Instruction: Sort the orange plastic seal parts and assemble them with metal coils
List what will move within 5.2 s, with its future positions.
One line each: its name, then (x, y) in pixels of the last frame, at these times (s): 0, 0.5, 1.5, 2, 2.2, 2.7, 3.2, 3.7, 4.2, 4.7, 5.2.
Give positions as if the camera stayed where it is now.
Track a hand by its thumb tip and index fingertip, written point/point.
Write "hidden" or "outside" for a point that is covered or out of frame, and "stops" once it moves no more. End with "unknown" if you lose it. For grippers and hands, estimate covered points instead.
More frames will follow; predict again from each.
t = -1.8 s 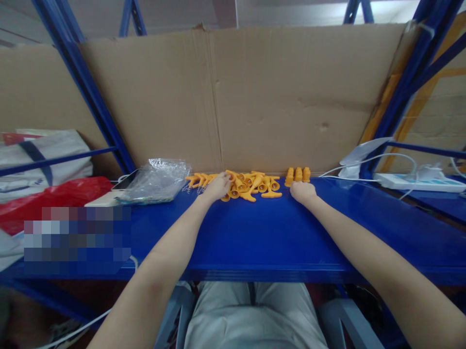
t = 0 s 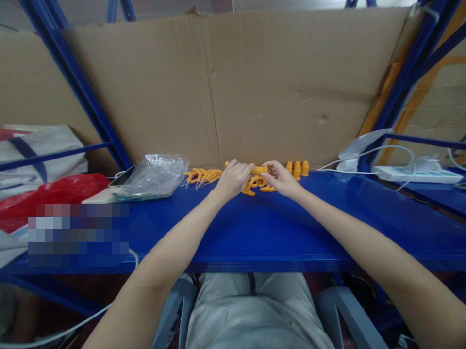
orange T-handle with metal coil: (237, 167) (242, 173) (246, 180) (233, 174) (224, 167) (206, 162) (202, 168) stops
orange plastic cone sleeve: (260, 170) (261, 174) (263, 179) (278, 164) (300, 163) (307, 174) stops
left hand: (249, 173)/(253, 167) (245, 177)/(249, 176) (253, 181)/(251, 186) (245, 168)/(239, 179) (230, 165)/(226, 172) (214, 163)/(219, 162) (211, 169)/(213, 168) (222, 182)/(216, 180) (210, 182)/(213, 181) (209, 180)/(209, 177) (206, 181)/(203, 176)
right hand: (259, 173)/(260, 168) (262, 179)/(259, 170) (261, 184)/(257, 178) (278, 167)/(273, 165) (295, 164)/(297, 161) (305, 177)/(306, 174) (305, 180)/(306, 177) (297, 182)/(298, 179) stops

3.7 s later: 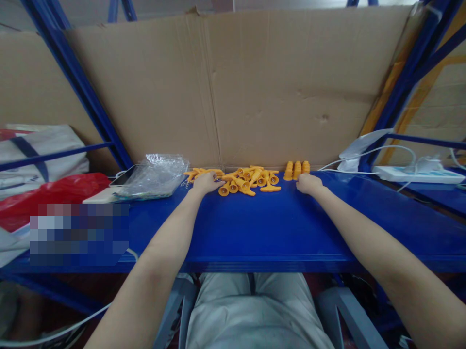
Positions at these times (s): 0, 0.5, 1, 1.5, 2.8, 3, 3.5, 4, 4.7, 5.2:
orange T-handle with metal coil: hidden hidden hidden hidden (238, 169) (243, 170) (246, 173) (246, 175) (246, 179) (242, 188)
orange plastic cone sleeve: hidden hidden hidden hidden (257, 167) (264, 168) (264, 173) (264, 174) (263, 177) (262, 178)
left hand: (222, 181)/(216, 179) (211, 182)/(213, 181) (209, 180)/(209, 177) (207, 181)/(203, 175) (242, 173)/(246, 171) (251, 174)/(250, 174) (248, 175)/(251, 176) (251, 177)/(253, 178) (253, 179)/(255, 183) (261, 182)/(249, 190)
right hand: (297, 182)/(298, 179) (295, 182)/(294, 179) (295, 182)/(296, 179) (295, 182)/(297, 181) (269, 170)/(268, 178) (268, 160)/(262, 174) (260, 172)/(263, 174) (262, 177)/(261, 172) (260, 180)/(260, 179) (258, 178)/(256, 179)

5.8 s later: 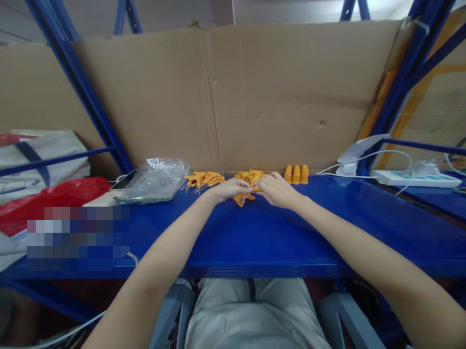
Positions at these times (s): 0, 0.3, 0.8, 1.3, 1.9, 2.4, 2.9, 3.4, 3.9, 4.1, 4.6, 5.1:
orange T-handle with metal coil: (240, 196) (239, 195) (239, 188) (232, 171) (216, 171) (210, 176) (211, 180) (207, 168) (210, 172) (210, 172) hidden hidden
orange plastic cone sleeve: (260, 187) (261, 184) (272, 177) (293, 171) (291, 180) (292, 180) (292, 182) (291, 182) (291, 182) (291, 182) hidden hidden
orange T-handle with metal coil: hidden hidden hidden hidden hidden hidden hidden hidden hidden hidden (266, 176) (264, 166)
left hand: (258, 191)/(249, 196) (257, 189)/(250, 195) (253, 187)/(249, 189) (240, 172)/(235, 174) (215, 174)/(220, 170) (213, 180)/(216, 179) (212, 189)/(218, 189) (207, 177)/(213, 172) (212, 188)/(214, 178) (212, 187)/(216, 180) (214, 181)/(220, 179) (233, 178)/(241, 165)
right hand: (256, 191)/(255, 187) (260, 187)/(257, 187) (273, 178)/(268, 176) (288, 175)/(292, 180) (286, 185)/(289, 183) (288, 185)/(295, 181) (288, 187)/(289, 180) (288, 191)/(293, 185) (286, 190)/(291, 184) (284, 190)/(288, 185) (278, 184)/(275, 182) (281, 174)/(276, 174)

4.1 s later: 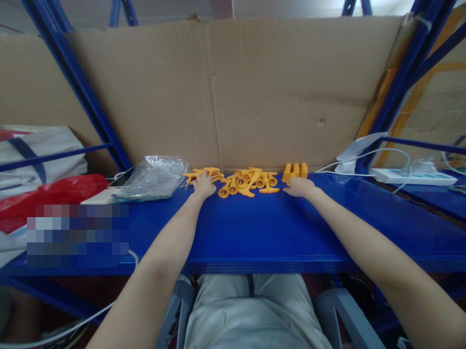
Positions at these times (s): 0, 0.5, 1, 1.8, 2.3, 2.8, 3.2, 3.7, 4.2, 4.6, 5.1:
orange T-handle with metal coil: hidden (265, 174) (264, 164) (246, 173) (244, 176) (244, 176) (245, 177) (246, 180) (243, 177) stops
orange plastic cone sleeve: (272, 181) (274, 182) (274, 172) (261, 175) stops
left hand: (211, 184)/(215, 178) (214, 178)/(219, 176) (232, 175)/(241, 162) (246, 178)/(249, 179) (248, 180)/(248, 180) (251, 180)/(247, 182) (252, 180)/(249, 183) (254, 183)/(251, 185) (250, 181)/(246, 184) (252, 180)/(251, 178) (259, 181)/(252, 188)
right hand: (283, 188)/(287, 183) (278, 182)/(275, 180) (280, 172)/(275, 172) (270, 173)/(262, 171) (264, 180)/(260, 174) (264, 180)/(258, 173) (269, 174)/(259, 172) (270, 175)/(261, 175) (261, 182)/(258, 176) (268, 174)/(259, 170) (270, 176)/(256, 173)

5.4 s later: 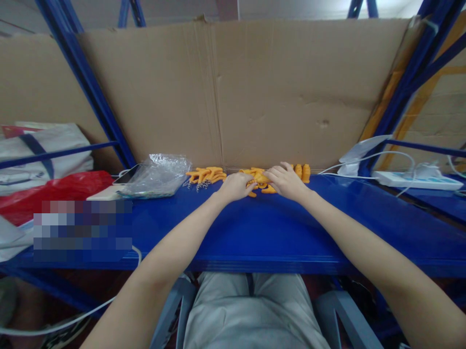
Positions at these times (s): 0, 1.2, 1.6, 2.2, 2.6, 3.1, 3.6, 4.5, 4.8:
orange T-handle with metal coil: (246, 180) (236, 173) (229, 170) (223, 168) (224, 168) (219, 166) (217, 164) (214, 171) (215, 170)
orange plastic cone sleeve: (263, 179) (299, 159) (313, 175) (309, 179) (301, 181) (296, 179) stops
left hand: (254, 182)/(252, 184) (248, 172)/(246, 173) (238, 171)/(234, 168) (230, 169)/(228, 165) (230, 169)/(229, 165) (224, 166)/(224, 162) (217, 164)/(217, 165) (217, 180)/(219, 179) (218, 178)/(221, 179)
right hand: (269, 180)/(262, 176) (295, 162)/(297, 158) (308, 174)/(312, 178) (305, 185)/(305, 182) (296, 186)/(300, 185) (294, 185)/(296, 185) (294, 185)/(298, 186) (294, 186)/(295, 186) (297, 189)/(299, 186)

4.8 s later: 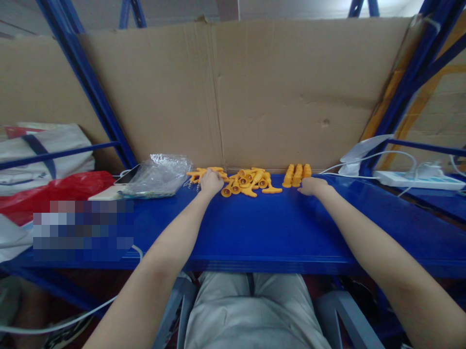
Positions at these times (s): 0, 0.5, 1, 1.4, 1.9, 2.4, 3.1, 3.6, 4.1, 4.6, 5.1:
orange corkscrew with sleeve: (227, 190) (228, 191) (226, 191) (229, 176) (249, 165) (257, 178) (259, 173) (262, 178) (261, 183) stops
left hand: (219, 178)/(221, 179) (229, 187)/(229, 186) (232, 186)/(229, 189) (225, 178)/(224, 175) (243, 176)/(247, 169) (254, 179)/(261, 173) (258, 179)/(260, 175) (258, 183)/(257, 184) (256, 186)/(255, 188) stops
right hand: (297, 188)/(299, 185) (277, 188)/(279, 188) (277, 188)/(280, 188) (276, 186)/(279, 187) (265, 181)/(261, 182) (260, 182)/(254, 177) (259, 182)/(264, 177) (259, 185)/(260, 181) (262, 187)/(259, 185) stops

